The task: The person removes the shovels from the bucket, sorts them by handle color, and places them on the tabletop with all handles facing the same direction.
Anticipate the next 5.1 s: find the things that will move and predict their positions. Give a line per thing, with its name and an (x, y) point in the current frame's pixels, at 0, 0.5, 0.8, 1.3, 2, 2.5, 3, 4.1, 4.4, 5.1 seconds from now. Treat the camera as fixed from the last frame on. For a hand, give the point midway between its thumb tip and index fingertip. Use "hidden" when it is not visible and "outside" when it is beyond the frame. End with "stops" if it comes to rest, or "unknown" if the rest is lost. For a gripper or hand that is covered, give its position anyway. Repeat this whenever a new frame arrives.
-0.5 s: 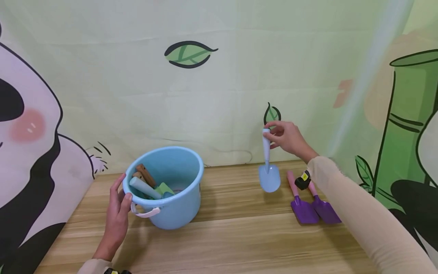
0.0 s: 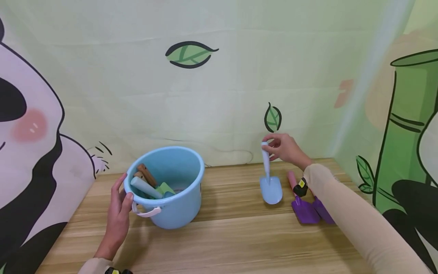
light blue toy shovel: (269, 177) (270, 189) (271, 190) (271, 194) (274, 201) (275, 204) stops
right hand: (256, 145) (256, 155) (257, 157) (257, 161) (258, 168) (258, 173) (259, 175) (259, 173) (260, 170) (259, 167)

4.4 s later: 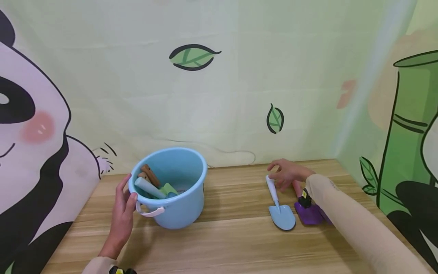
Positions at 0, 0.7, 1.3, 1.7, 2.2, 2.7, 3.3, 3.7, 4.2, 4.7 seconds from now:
right hand: (263, 171) (261, 168) (257, 167) (254, 168) (251, 166) (246, 162) (239, 158) (233, 154) (223, 147) (208, 142)

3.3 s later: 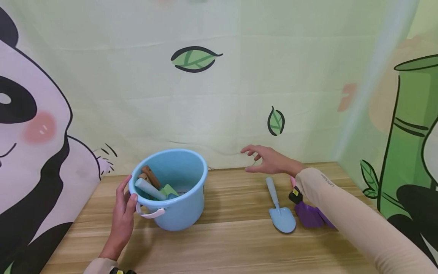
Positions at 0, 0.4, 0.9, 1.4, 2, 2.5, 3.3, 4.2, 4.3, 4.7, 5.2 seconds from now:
right hand: (239, 159) (234, 155) (223, 149) (209, 144) (192, 141) (175, 144) (153, 162) (144, 177) (143, 178) stops

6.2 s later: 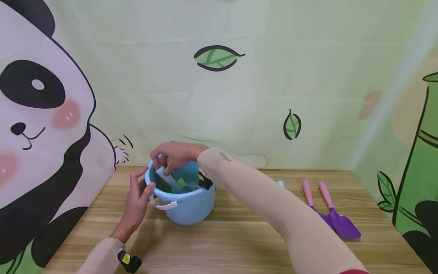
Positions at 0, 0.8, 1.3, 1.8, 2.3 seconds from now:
light blue toy shovel: (175, 187) (180, 181) (182, 174) (181, 162) (184, 147)
right hand: (162, 170) (173, 158) (178, 147) (180, 135) (183, 119)

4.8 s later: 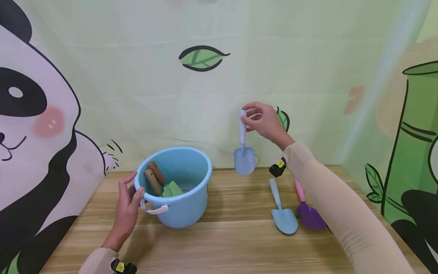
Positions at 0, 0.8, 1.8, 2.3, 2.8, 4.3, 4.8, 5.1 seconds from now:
light blue toy shovel: (243, 146) (249, 164) (255, 189) (256, 195) (258, 201) (261, 208) stops
right hand: (237, 117) (241, 135) (244, 159) (245, 165) (247, 170) (250, 179) stops

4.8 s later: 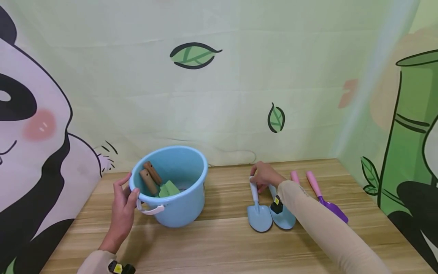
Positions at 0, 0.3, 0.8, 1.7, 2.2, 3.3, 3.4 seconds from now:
right hand: (246, 176) (246, 176) (246, 175) (247, 166) (246, 158) (228, 149) (226, 148)

